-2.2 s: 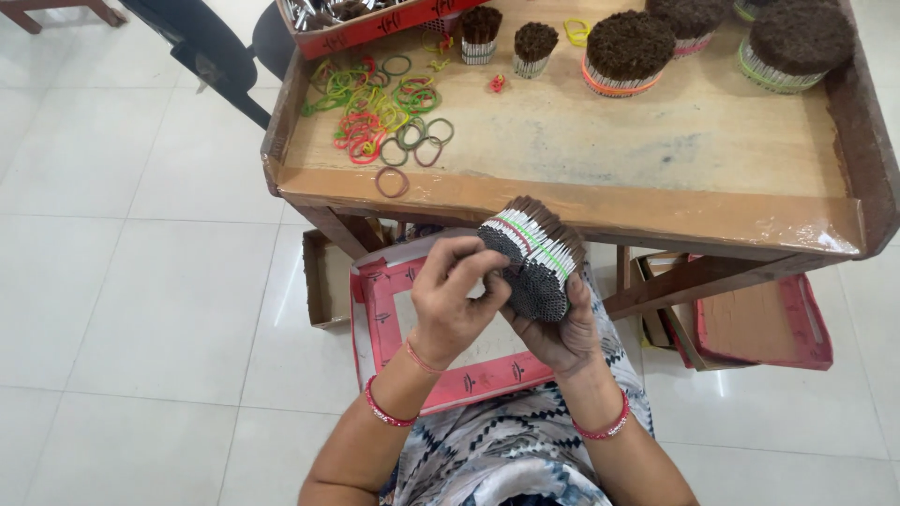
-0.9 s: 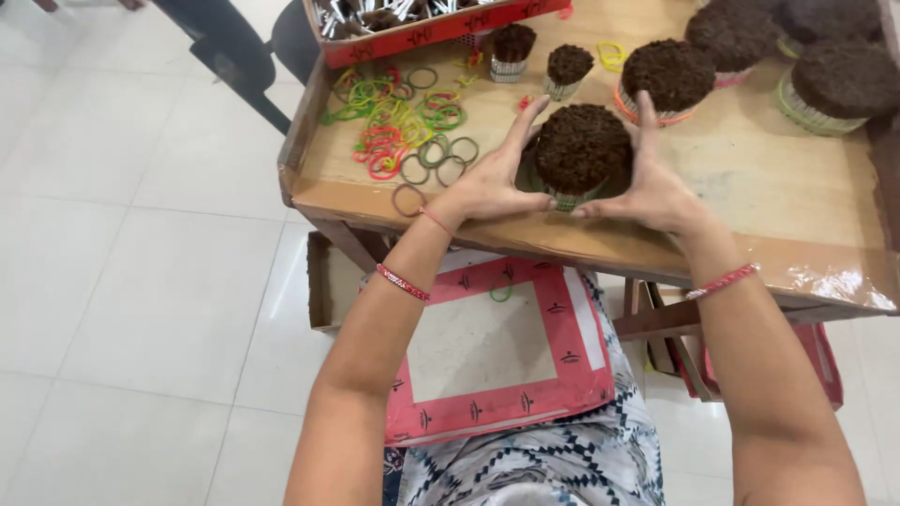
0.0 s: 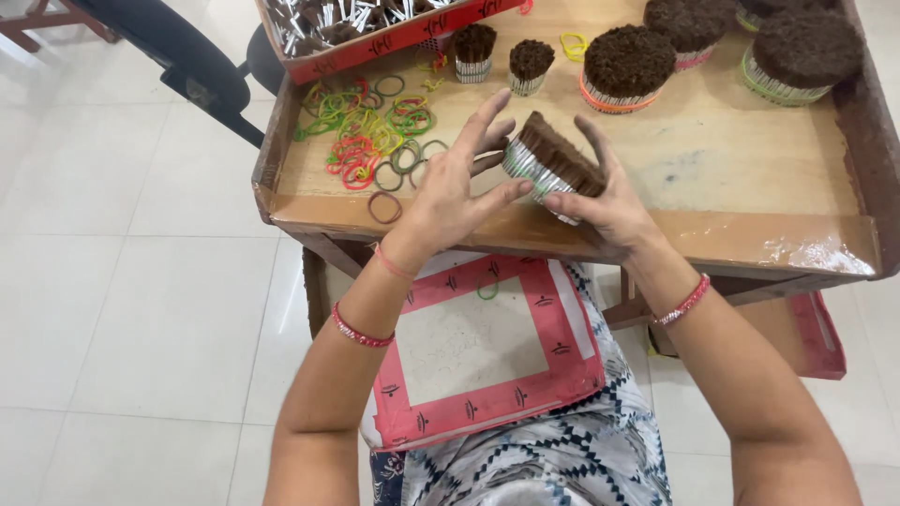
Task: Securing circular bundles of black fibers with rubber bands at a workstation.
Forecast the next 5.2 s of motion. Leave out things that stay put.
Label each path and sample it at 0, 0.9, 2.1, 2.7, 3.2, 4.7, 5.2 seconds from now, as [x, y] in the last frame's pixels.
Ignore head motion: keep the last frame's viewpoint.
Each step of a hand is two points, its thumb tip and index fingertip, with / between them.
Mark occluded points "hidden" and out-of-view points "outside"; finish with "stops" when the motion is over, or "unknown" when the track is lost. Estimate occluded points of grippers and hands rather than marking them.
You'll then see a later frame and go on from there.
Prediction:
large round bundle of dark-tipped white sticks with green band: [554, 164] [551, 234] [546, 159] [530, 155] [524, 159] [595, 211] [550, 151]
left hand: [525, 197]/[499, 90] [558, 295]/[586, 269] [516, 201]/[497, 101] [503, 195]/[489, 101] [491, 195]/[489, 98] [542, 283]/[554, 267] [487, 159]/[486, 121]
right hand: [544, 211]/[577, 118] [592, 257]/[558, 245] [555, 210]/[596, 90] [526, 216]/[574, 95] [520, 208]/[558, 93] [640, 236]/[576, 195] [530, 197]/[604, 108]

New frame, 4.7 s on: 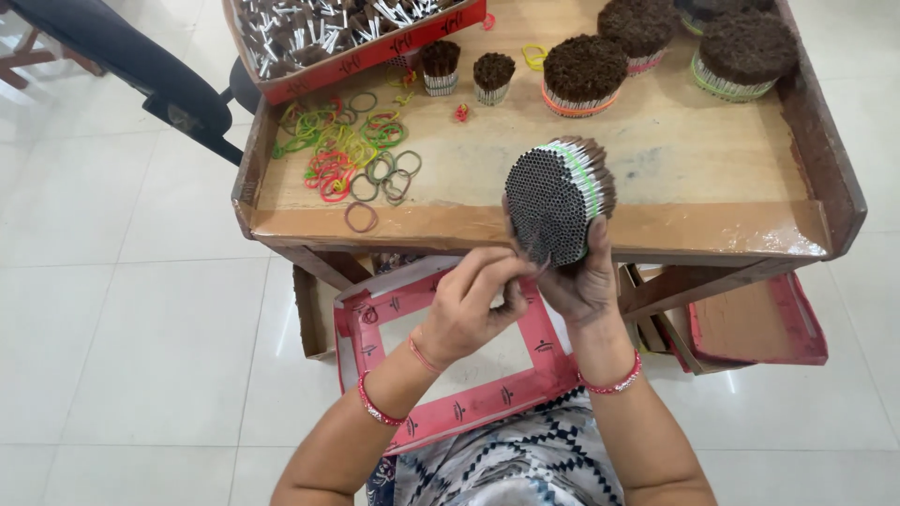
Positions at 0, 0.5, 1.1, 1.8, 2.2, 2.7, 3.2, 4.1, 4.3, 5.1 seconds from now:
large round bundle of dark-tipped white sticks with green band: [558, 201] [514, 147] [510, 154] [531, 175] [498, 156] [499, 150] [504, 154] [514, 156] stops
left hand: [511, 276]/[518, 258] [455, 160]/[451, 123] [465, 102]/[464, 83] [540, 136]/[524, 88] [459, 110]/[451, 98] [505, 124]/[478, 70] [504, 194]/[457, 88] [361, 143]/[362, 126] [353, 130]/[345, 107] [455, 259]/[470, 247]
right hand: [603, 222]/[541, 187] [501, 193]/[563, 101] [501, 214]/[577, 109] [519, 217]/[555, 138] [541, 152]/[543, 130] [556, 153]/[555, 127] [522, 198]/[529, 113] [557, 168]/[579, 122] [566, 161]/[585, 126] [561, 243]/[549, 229]

